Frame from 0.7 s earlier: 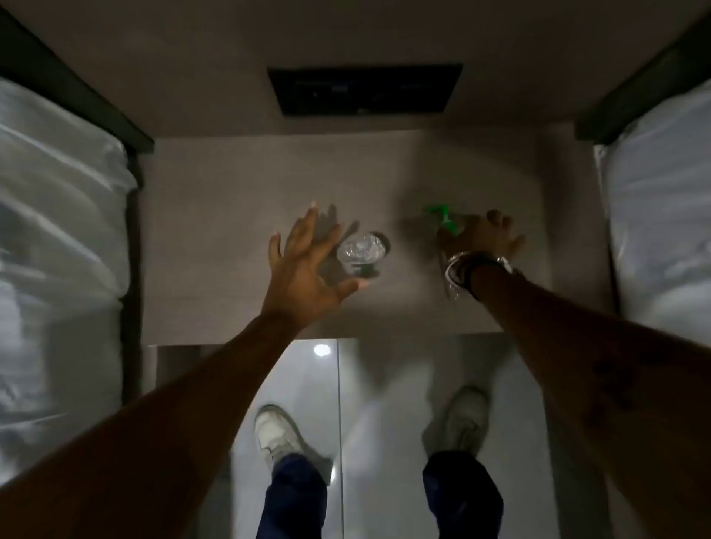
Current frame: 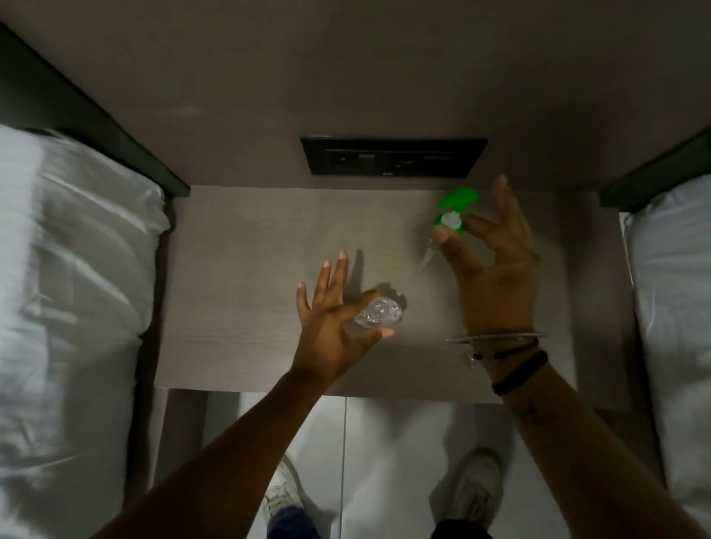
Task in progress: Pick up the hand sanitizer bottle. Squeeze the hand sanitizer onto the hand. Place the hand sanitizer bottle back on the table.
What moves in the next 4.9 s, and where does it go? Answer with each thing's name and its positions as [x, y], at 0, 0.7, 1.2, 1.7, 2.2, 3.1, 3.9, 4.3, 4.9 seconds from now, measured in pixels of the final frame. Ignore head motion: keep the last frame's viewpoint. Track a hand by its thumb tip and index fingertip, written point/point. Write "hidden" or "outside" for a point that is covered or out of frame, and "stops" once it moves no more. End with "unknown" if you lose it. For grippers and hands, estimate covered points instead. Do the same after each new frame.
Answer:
green pump cap with dip tube: [452, 216] [379, 319] [382, 305] [387, 309] [385, 309] [381, 308] [387, 307] stops
left hand: [390, 325]/[379, 290] [390, 327]/[381, 298] [383, 329]/[377, 300] [388, 325]/[381, 295] [385, 324]/[378, 293] [387, 325]/[377, 315] [387, 327]/[381, 293] stops
right hand: [434, 231]/[452, 214] [375, 329]/[381, 301] [353, 332]/[379, 288] [359, 324]/[380, 290] [353, 329]/[378, 283] [363, 325]/[385, 301] [357, 330]/[383, 280] [360, 330]/[383, 278] [371, 320]/[378, 295]

